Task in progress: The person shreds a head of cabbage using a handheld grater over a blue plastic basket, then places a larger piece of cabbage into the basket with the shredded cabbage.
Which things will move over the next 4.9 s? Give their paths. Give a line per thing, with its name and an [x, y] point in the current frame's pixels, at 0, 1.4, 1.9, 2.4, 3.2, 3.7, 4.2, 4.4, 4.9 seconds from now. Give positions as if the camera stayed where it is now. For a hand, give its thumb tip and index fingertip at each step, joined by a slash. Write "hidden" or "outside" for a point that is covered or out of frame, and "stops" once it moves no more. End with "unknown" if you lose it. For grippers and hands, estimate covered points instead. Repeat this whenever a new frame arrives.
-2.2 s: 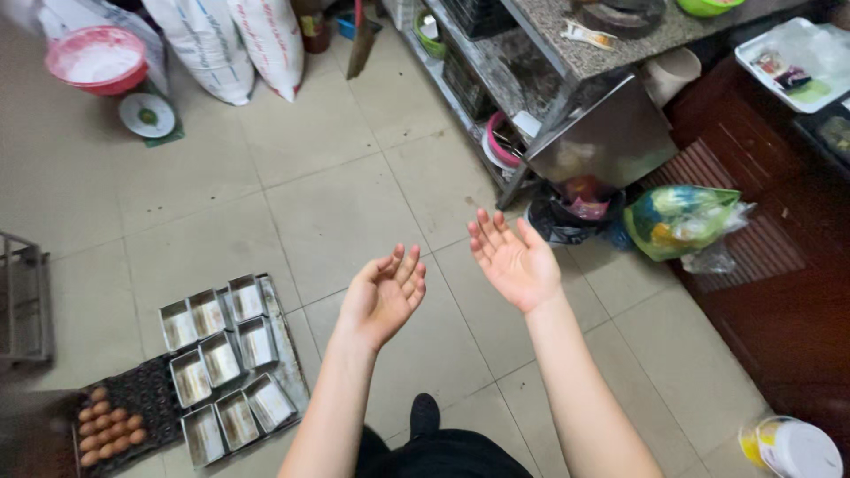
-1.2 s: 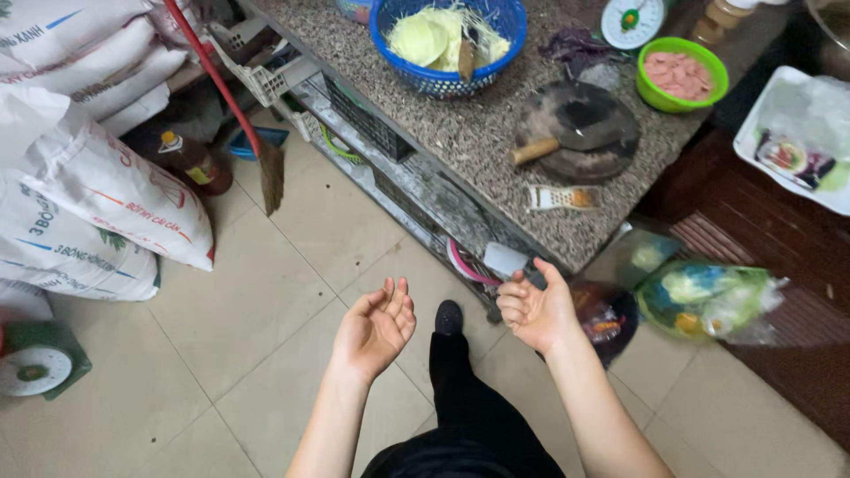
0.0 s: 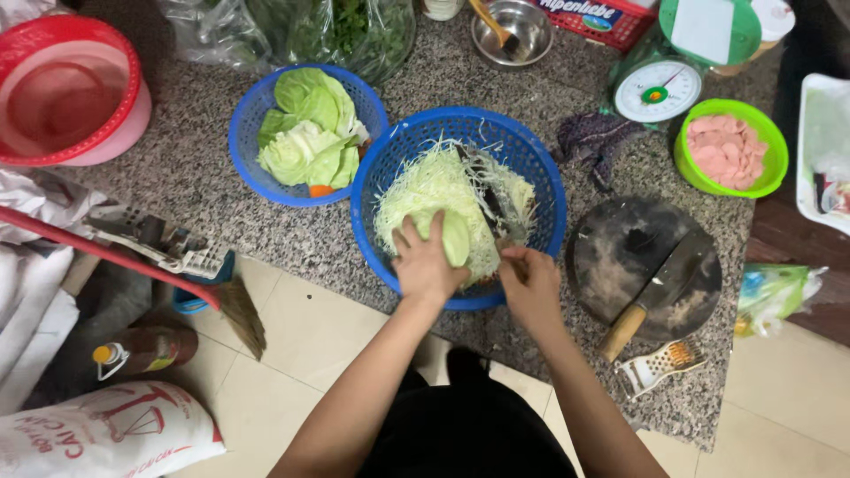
pale green cabbage wedge: [441, 235] [393, 223] [401, 228] [419, 235] [390, 258] [397, 233] [414, 253] [390, 244] [392, 248]
wide shredding knife with wooden handle: [489, 202] [436, 220] [436, 204] [436, 203] [402, 239] [408, 254] [413, 212] [406, 245] [405, 237]
left hand: [467, 273]/[439, 207] [334, 199]/[387, 197] [333, 200]/[392, 195] [363, 198]/[426, 200] [358, 201]/[397, 197] [358, 201]/[402, 198] [373, 207]/[413, 207] [356, 200]/[396, 198] [344, 193]/[393, 192]
right hand: [503, 263]/[508, 252] [472, 305]/[478, 278] [469, 274]/[464, 253] [469, 275]/[467, 245] [457, 318]/[450, 289] [459, 331]/[453, 299] [451, 281]/[449, 260] [458, 326]/[454, 296] [450, 307]/[447, 279]

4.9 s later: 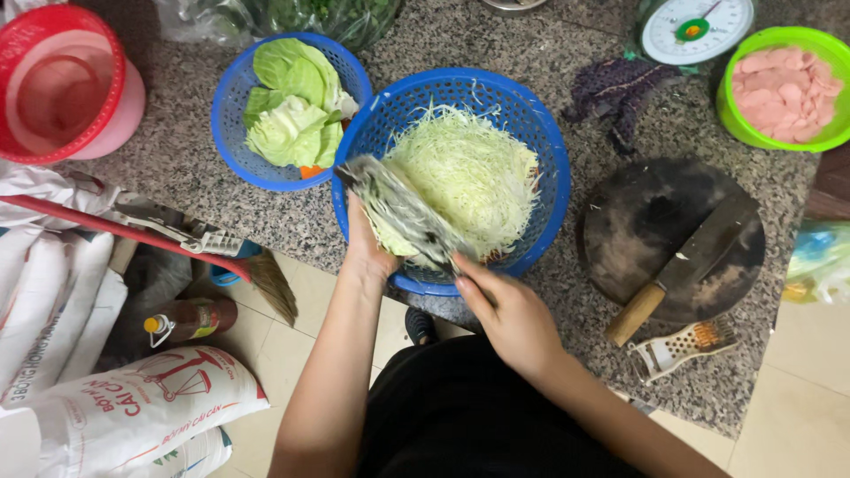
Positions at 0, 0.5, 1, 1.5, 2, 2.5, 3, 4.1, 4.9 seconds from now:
pale green cabbage wedge: [394, 228] [411, 227] [398, 217] [402, 228] [400, 221] [402, 214] [418, 223] [392, 202] [400, 217]
wide shredding knife with wooden handle: [408, 216] [418, 193] [410, 220] [404, 201] [408, 195] [458, 175] [437, 186] [435, 185] [407, 174]
left hand: [353, 178]/[402, 173] [376, 188]/[420, 185] [361, 182]/[404, 183] [362, 179]/[407, 175] [372, 180]/[414, 178] [360, 173]/[412, 179] [404, 183]/[407, 182] [348, 178]/[403, 173] [364, 178]/[414, 177]
right hand: [459, 283]/[456, 255] [459, 258]/[459, 234] [470, 300]/[464, 267] [455, 270]/[452, 244] [456, 260]/[454, 238] [495, 224]/[477, 253] [485, 248]/[466, 255] [485, 252]/[472, 234] [451, 247]/[449, 225]

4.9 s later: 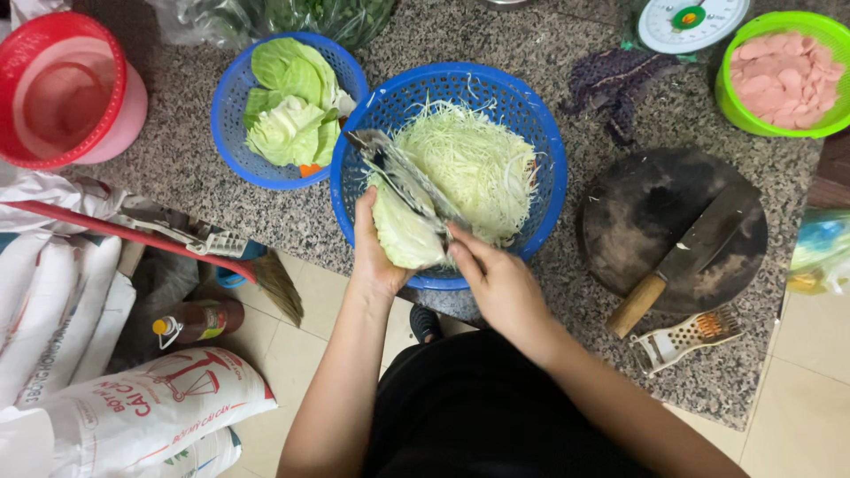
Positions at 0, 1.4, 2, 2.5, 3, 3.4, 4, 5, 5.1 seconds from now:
pale green cabbage wedge: [404, 226] [412, 228] [393, 224] [407, 226] [414, 221] [402, 220] [423, 224] [395, 218] [415, 219]
wide shredding knife with wooden handle: [409, 183] [412, 188] [401, 216] [411, 194] [438, 190] [420, 226] [431, 190] [409, 216] [418, 190]
left hand: [368, 188]/[417, 186] [373, 183]/[421, 179] [361, 184]/[400, 180] [372, 189]/[416, 185] [376, 188]/[428, 187] [367, 180]/[414, 180] [384, 184]/[427, 183] [360, 179]/[407, 175] [374, 183]/[418, 181]
right hand: [455, 255]/[453, 233] [456, 255]/[454, 233] [453, 287]/[447, 255] [455, 257]/[452, 236] [472, 237]/[462, 240] [485, 300]/[477, 270] [468, 258]/[465, 236] [466, 287]/[460, 260] [462, 263]/[458, 240]

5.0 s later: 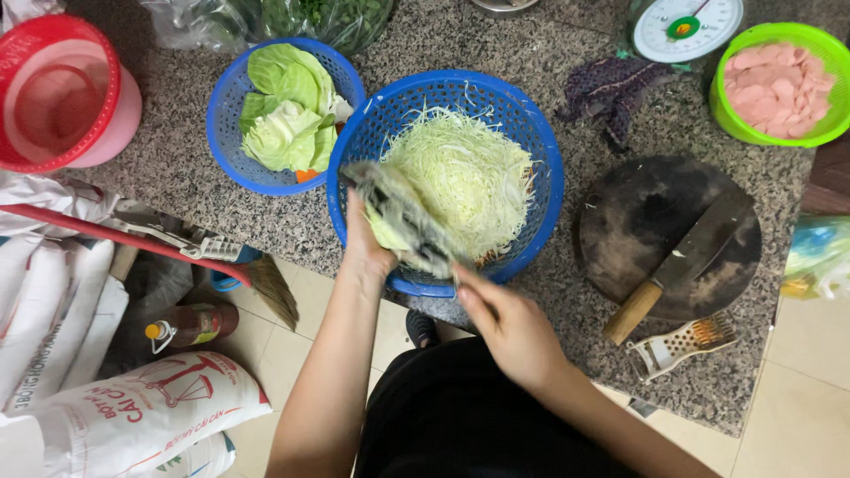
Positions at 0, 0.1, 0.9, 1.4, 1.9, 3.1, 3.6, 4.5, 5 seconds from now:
pale green cabbage wedge: [390, 220] [410, 221] [405, 215] [398, 214] [396, 214] [388, 214] [366, 213] [414, 213] [474, 209]
wide shredding knife with wooden handle: [405, 219] [414, 193] [433, 184] [444, 197] [406, 200] [448, 171] [459, 171] [425, 155] [425, 155]
left hand: [355, 181]/[402, 177] [369, 185]/[413, 183] [370, 185]/[414, 180] [358, 179]/[407, 182] [358, 178]/[406, 182] [354, 180]/[401, 180] [347, 193]/[390, 180] [363, 180]/[389, 147] [414, 188]/[404, 166]
right hand: [463, 290]/[457, 263] [458, 266]/[454, 242] [475, 239]/[462, 247] [491, 260]/[479, 265] [461, 278]/[456, 252] [489, 208]/[473, 237] [482, 219]/[477, 241] [460, 216]/[412, 244] [497, 227]/[496, 182]

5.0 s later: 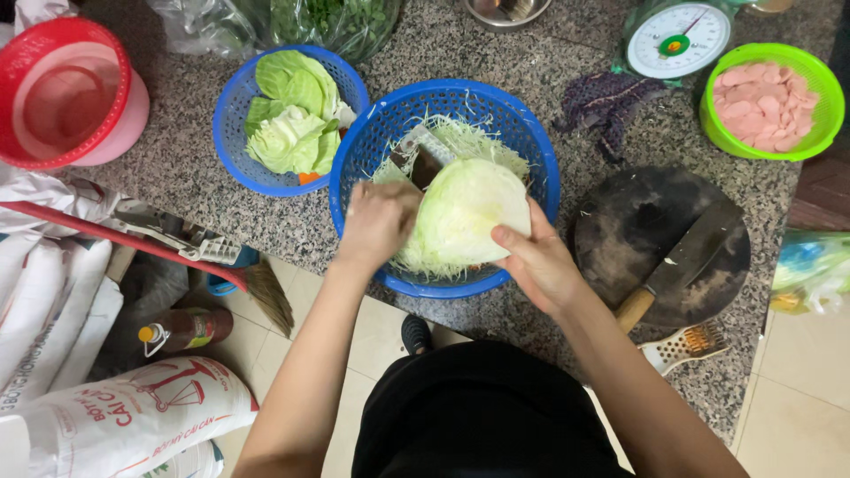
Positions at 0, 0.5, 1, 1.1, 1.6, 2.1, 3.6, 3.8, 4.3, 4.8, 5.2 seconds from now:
pale green cabbage wedge: [475, 212] [405, 238] [377, 219] [382, 219] [379, 195] [399, 231] [384, 216] [384, 218] [396, 233] [403, 234] [376, 234]
wide shredding knife with wooden handle: [428, 153] [428, 153] [429, 166] [426, 163] [387, 237] [388, 199] [450, 189] [461, 177] [441, 173] stops
small scrap of cabbage leaf: hidden hidden hidden hidden hidden hidden [410, 201] [410, 205] [428, 213] [435, 215] [474, 209]
left hand: [417, 190]/[408, 168] [372, 198]/[423, 201] [342, 189]/[380, 179] [347, 190]/[384, 181] [347, 184]/[381, 175] [367, 190]/[403, 183] [367, 192]/[397, 192] [372, 197]/[402, 199] [386, 207]/[412, 210] [390, 210]/[426, 214] [371, 214]/[405, 214]
right hand: [498, 230]/[498, 187] [436, 235]/[437, 185] [483, 250]/[490, 204] [467, 251]/[477, 211] [448, 309]/[444, 275] [434, 272]/[432, 247] [480, 252]/[489, 223] [486, 231]/[493, 201] [423, 217]/[422, 215] [444, 204]/[434, 211] [482, 204]/[474, 200]

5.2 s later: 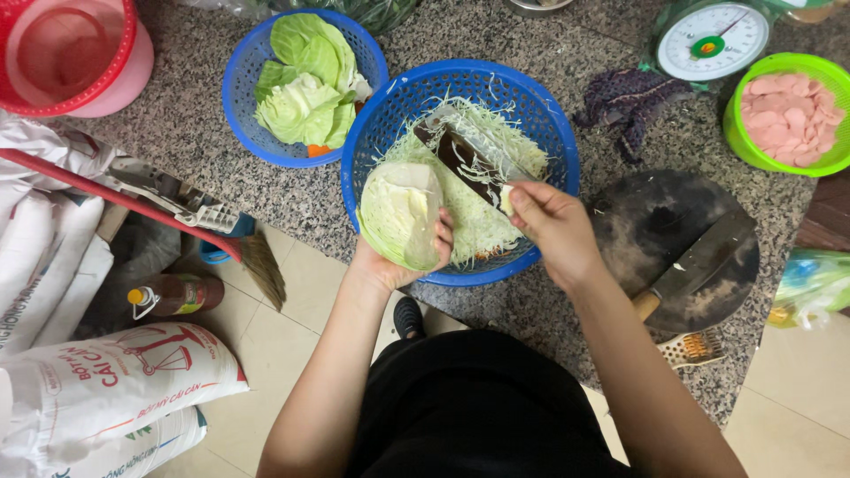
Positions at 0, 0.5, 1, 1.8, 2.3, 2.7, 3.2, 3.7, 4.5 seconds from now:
pale green cabbage wedge: [402, 215] [405, 225] [406, 217] [406, 212] [404, 209] [407, 202] [405, 182] [421, 210] [414, 199]
wide shredding knife with wooden handle: [475, 162] [475, 162] [474, 142] [427, 195] [418, 182] [429, 186] [428, 212] [430, 182] [430, 177]
small scrap of cabbage leaf: [506, 199] [488, 137] hidden hidden hidden hidden hidden hidden hidden
left hand: [398, 193]/[436, 197] [392, 203]/[433, 205] [388, 182]/[424, 193] [379, 171]/[417, 165] [380, 171]/[424, 164] [374, 167]/[420, 160] [381, 166]/[421, 158] [389, 169]/[428, 161] [382, 164]/[418, 155]
right hand: [517, 195]/[507, 190] [493, 144]/[491, 125] [488, 173]/[506, 135] [492, 283]/[483, 255] [461, 253]/[462, 225] [484, 276]/[481, 246] [477, 290]/[474, 260] [468, 254]/[468, 231] [469, 254]/[468, 230]

